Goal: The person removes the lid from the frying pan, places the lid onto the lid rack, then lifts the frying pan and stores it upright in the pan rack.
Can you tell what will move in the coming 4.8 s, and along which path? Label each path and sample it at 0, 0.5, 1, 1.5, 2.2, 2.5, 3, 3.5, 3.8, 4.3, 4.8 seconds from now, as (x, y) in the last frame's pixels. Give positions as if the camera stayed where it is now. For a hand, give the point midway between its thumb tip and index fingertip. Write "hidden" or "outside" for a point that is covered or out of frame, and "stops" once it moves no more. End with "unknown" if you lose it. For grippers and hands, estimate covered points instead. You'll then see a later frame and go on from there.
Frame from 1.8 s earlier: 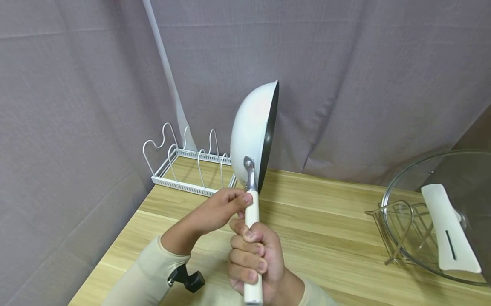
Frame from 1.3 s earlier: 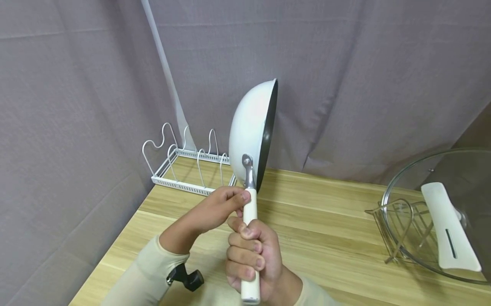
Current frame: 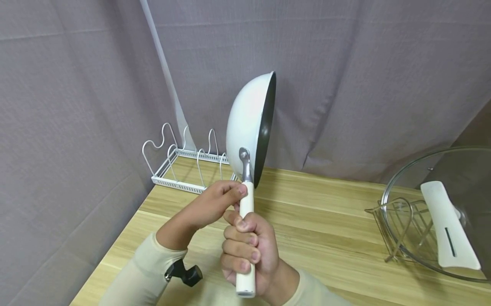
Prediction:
white frying pan: (250, 139) (250, 137) (249, 135) (247, 133) (247, 131) (247, 131) (247, 129) (245, 127) (246, 126) (244, 125) (240, 123)
left hand: (254, 197) (254, 196) (253, 193) (250, 192) (248, 190) (250, 189) (250, 187) (249, 184) (249, 183) (245, 182) (242, 181)
right hand: (250, 226) (248, 224) (248, 222) (245, 221) (245, 218) (246, 219) (245, 216) (245, 214) (245, 214) (241, 212) unknown

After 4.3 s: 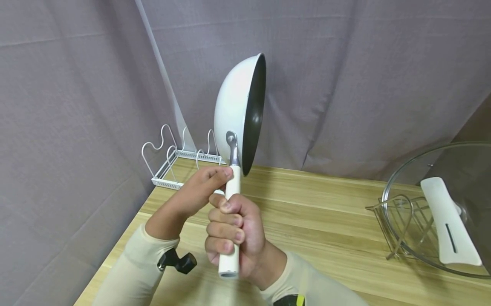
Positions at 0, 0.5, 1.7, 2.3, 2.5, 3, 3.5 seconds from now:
white frying pan: (239, 122) (235, 121) (230, 118) (227, 117) stops
left hand: (241, 180) (239, 179) (233, 177) (230, 176) (229, 175) (226, 174) (225, 175)

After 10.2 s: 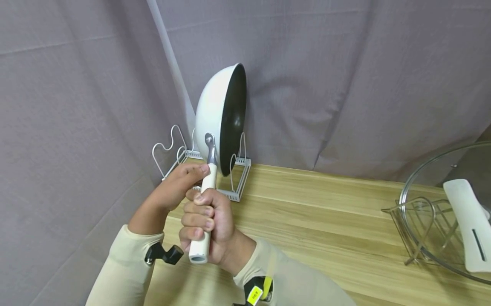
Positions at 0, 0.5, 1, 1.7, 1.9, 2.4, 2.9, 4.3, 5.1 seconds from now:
white frying pan: (219, 127) (222, 132) (225, 135) (226, 140) (225, 140) (227, 142) (228, 144) (229, 154) (229, 155)
left hand: (217, 176) (220, 178) (223, 180) (225, 184) (225, 185) (225, 187) (226, 188) (229, 195) (227, 195)
right hand: (209, 203) (210, 203) (215, 206) (217, 209) (216, 209) (217, 210) (219, 211) (222, 214) (216, 217)

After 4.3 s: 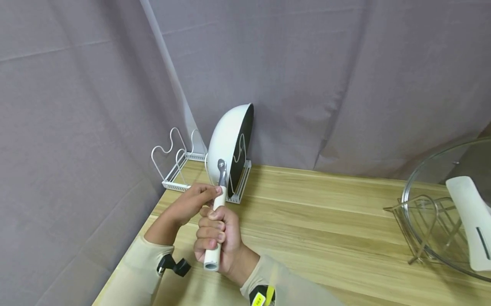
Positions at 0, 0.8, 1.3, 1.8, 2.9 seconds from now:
left hand: (228, 197) (227, 197) (228, 198) (225, 203) (224, 210)
right hand: (221, 216) (216, 220) (218, 217) (226, 217) (251, 224)

